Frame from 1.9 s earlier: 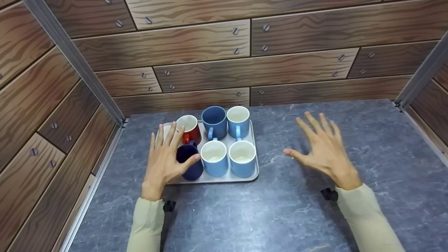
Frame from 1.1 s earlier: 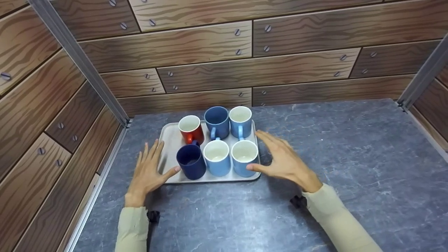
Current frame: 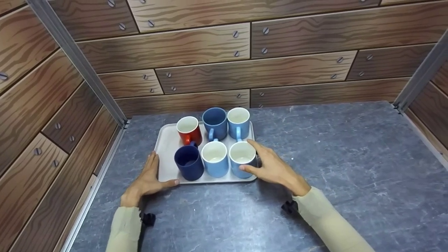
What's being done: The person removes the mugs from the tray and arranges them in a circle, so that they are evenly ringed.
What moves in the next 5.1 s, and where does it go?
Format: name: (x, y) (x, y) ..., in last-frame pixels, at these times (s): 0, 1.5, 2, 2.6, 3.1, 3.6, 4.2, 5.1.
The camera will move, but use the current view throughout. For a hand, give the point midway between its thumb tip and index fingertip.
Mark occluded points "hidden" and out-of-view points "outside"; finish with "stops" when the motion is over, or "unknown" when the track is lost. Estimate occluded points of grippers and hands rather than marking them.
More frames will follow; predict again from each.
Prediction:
light blue mug with white inside: (242, 159) (251, 149) (277, 130) (300, 120) (316, 121) (320, 126) stops
right hand: (248, 155) (255, 148) (281, 130) (305, 117) (321, 118) (324, 122) (325, 120) (276, 126)

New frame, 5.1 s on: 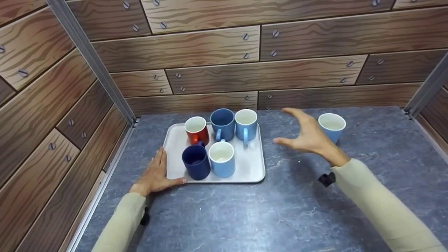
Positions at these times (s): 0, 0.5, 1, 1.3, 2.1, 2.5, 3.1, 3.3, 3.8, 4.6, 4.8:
light blue mug with white inside: (222, 159) (222, 159) (222, 159) (222, 159) (228, 153) (246, 142) (284, 134) (301, 130) (332, 124) (372, 125) (373, 129)
right hand: (283, 129) (252, 143) (229, 157) (227, 158) (233, 152) (251, 142) (290, 133) (305, 129) (338, 123) (377, 122) (380, 126)

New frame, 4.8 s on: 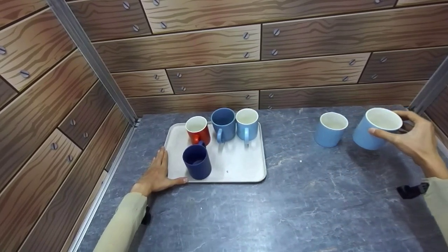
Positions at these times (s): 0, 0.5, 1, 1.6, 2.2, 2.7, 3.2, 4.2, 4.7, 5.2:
light blue mug with white inside: (376, 129) (368, 142) (362, 142) (356, 141) stops
right hand: (382, 125) (374, 139) (367, 140) (362, 138) (365, 134) (345, 118) (290, 123) (219, 152) (204, 159) (201, 160)

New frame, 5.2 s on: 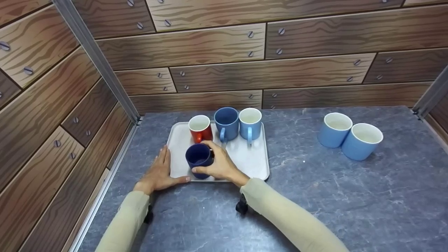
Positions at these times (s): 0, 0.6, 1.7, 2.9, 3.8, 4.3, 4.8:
dark navy mug: (200, 160) (202, 158) (247, 155) (308, 167) (363, 169) (375, 169) (375, 170)
right hand: (204, 159) (206, 157) (250, 154) (309, 165) (366, 165) (377, 166) (380, 168)

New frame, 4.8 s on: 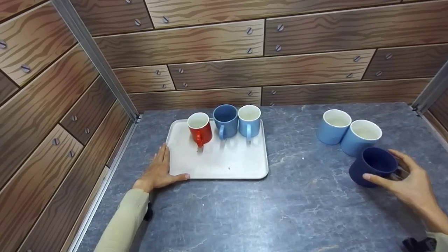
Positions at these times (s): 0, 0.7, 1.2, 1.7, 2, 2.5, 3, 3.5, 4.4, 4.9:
dark navy mug: (373, 167) (369, 162) stops
light blue mug with white inside: (249, 121) (249, 121) (249, 121) (249, 121) (249, 121) (249, 121) (249, 121) (249, 121) (252, 118) (264, 116)
right hand: (379, 164) (379, 162) (378, 160) (367, 146) (328, 139) (279, 135) (257, 137) (253, 137) (255, 135) (269, 135)

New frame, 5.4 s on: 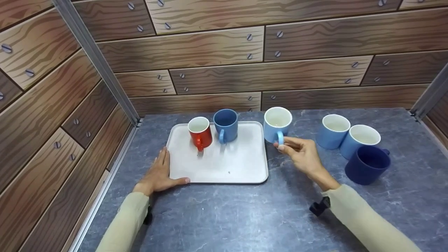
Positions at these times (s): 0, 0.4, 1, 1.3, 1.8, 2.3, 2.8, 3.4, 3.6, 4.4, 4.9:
light blue mug with white inside: (277, 125) (289, 130) (305, 138) (309, 140) (314, 143) (315, 143) (315, 141) (312, 139) stops
right hand: (283, 145) (296, 151) (310, 156) (314, 159) (319, 161) (321, 160) (327, 156) (330, 151) (330, 150) (263, 140) (238, 140)

